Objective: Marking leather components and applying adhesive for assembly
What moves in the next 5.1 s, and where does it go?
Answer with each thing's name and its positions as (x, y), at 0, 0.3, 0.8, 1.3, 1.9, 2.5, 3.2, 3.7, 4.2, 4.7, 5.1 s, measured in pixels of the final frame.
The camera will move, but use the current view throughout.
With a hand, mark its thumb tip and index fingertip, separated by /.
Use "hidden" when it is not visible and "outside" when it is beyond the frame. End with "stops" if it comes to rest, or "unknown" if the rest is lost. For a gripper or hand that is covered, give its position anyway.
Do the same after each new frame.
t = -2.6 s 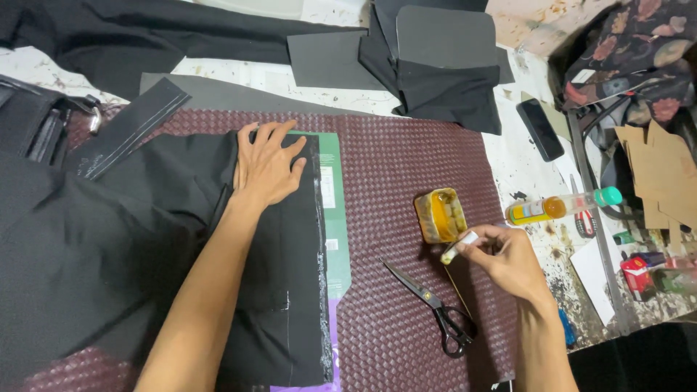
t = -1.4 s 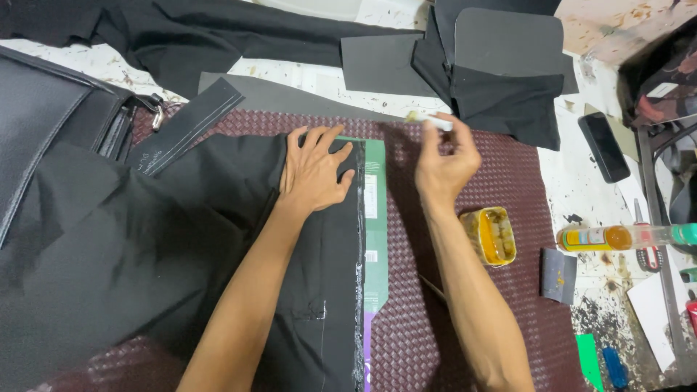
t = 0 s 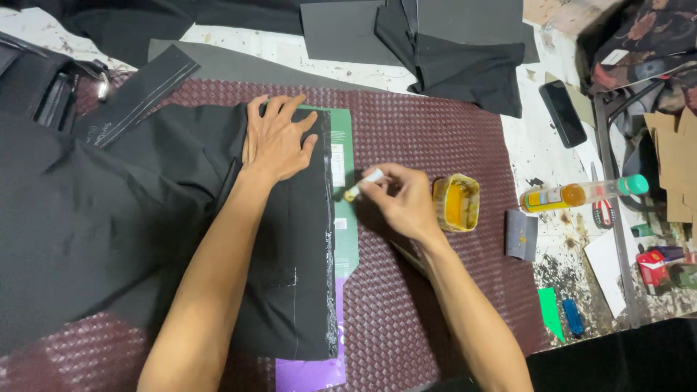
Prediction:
small white glue brush: (364, 185) (337, 176) (338, 215) (364, 223) (341, 240) (477, 192) (335, 204) (347, 153) (342, 181) (337, 217) (345, 259)
right hand: (362, 187)/(364, 177) (337, 181)/(337, 173) (335, 220)/(336, 213) (360, 226)/(358, 219) (337, 246)/(338, 238) (472, 193)/(478, 183) (335, 214)/(333, 203) (345, 157)/(346, 145) (339, 186)/(340, 183) (333, 219)/(334, 211) (342, 265)/(340, 261)

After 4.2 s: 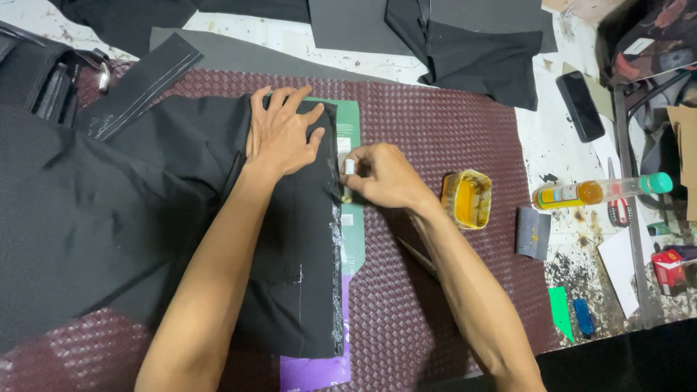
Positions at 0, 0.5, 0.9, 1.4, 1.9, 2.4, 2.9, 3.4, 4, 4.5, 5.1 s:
small white glue brush: (348, 177) (343, 215) (351, 258) (344, 274) (416, 287) (421, 298) stops
black fabric lining panel with pocket: (150, 217) (150, 217) (150, 217) (150, 217) (150, 217) (150, 217) (150, 217) (150, 217) (150, 217) (166, 231) (170, 236)
black leather bag: (33, 74) (33, 74) (33, 74) (33, 74) (33, 74) (33, 74) (33, 74) outside hidden hidden outside
left hand: (319, 132)/(321, 111) (321, 132)/(320, 114) (321, 131)/(320, 114) (321, 131)/(320, 113) (318, 123)/(318, 103) (310, 116)/(305, 86) (295, 122)/(284, 113) (159, 108)/(156, 88) (87, 114)/(15, 99) (255, 139)/(231, 89) (264, 136)/(245, 110)
right hand: (346, 182)/(347, 179) (340, 217)/(341, 208) (348, 264)/(346, 260) (341, 280)/(339, 270) (415, 285)/(421, 275) (431, 294)/(431, 286) (460, 308)/(463, 296) (420, 339)/(405, 342) (409, 324)/(403, 345) (397, 324)/(400, 345) (393, 328)/(399, 348)

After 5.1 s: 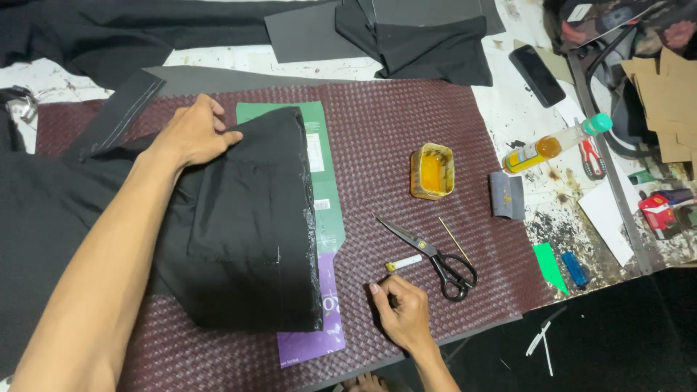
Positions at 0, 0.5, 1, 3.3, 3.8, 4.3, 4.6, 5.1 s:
black fabric lining panel with pocket: (163, 223) (155, 227) (148, 238) (226, 20) (43, 46) outside (76, 216) (93, 244)
left hand: (236, 135)/(219, 117) (237, 135)/(234, 123) (256, 155)/(267, 138) unknown
right hand: (373, 285)/(384, 304) (375, 288)/(383, 306) (344, 316)/(350, 325) outside unknown

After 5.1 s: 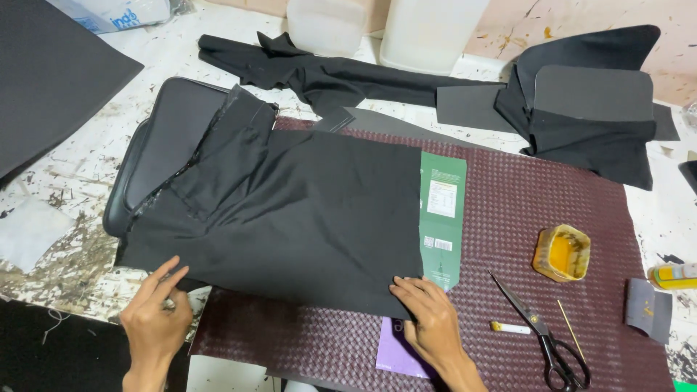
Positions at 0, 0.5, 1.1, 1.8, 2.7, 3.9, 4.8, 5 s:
black fabric lining panel with pocket: (285, 212) (297, 222) (285, 221) (285, 218) (289, 224) (285, 216) (285, 214) (288, 211)
left hand: (167, 287)/(185, 267) (149, 212)/(141, 192) (169, 197)/(146, 156) (167, 189)/(142, 158) (227, 178)/(235, 172) (205, 99)/(205, 89) (356, 335)/(359, 317) (400, 334)/(391, 303)
right hand: (416, 318)/(393, 288) (402, 320)/(389, 288) (229, 168)/(215, 149) (308, 197)/(283, 193) (279, 185)/(274, 172) (353, 255)/(346, 247) (440, 328)/(441, 313) (446, 339)/(446, 322)

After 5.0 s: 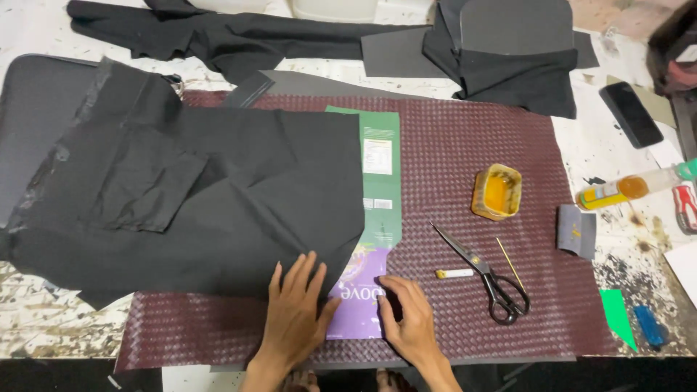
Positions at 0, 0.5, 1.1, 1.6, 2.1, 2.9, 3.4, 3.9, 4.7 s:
small white glue brush: (454, 273) (454, 273) (454, 273) (454, 273) (454, 273) (454, 273) (464, 271) (530, 180) (536, 190)
black fabric lining panel with pocket: (191, 194) (194, 192) (227, 203) stops
left hand: (337, 300)/(325, 271) (343, 253)/(335, 215) (366, 277)/(358, 231) (365, 271)/(358, 230) (345, 200)/(347, 173) (368, 168)/(363, 137) stops
right hand: (383, 296)/(382, 279) (388, 275)/(387, 250) (356, 192)/(373, 162) (356, 177)/(366, 147) (356, 309)/(358, 276) (387, 303)/(376, 290) (468, 272)/(471, 266) (528, 183)/(531, 176) (536, 195)/(557, 168)

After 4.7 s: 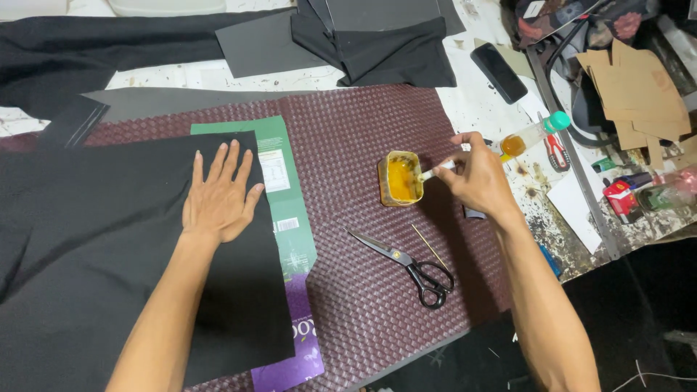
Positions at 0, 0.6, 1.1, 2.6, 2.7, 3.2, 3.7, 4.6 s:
small white glue brush: (437, 171) (453, 208) (346, 156) (253, 122) (251, 122) (245, 122) (246, 130) (290, 171)
left hand: (262, 186)/(250, 155) (256, 181)/(250, 156) (257, 174)/(240, 142) (252, 128)/(217, 93) stops
right hand: (437, 178)/(450, 146) (451, 213)/(441, 174) (354, 157)/(361, 139) (254, 123)/(255, 117) (253, 122)/(253, 116) (244, 125)/(245, 118) (245, 135)/(246, 127) (301, 166)/(300, 155)

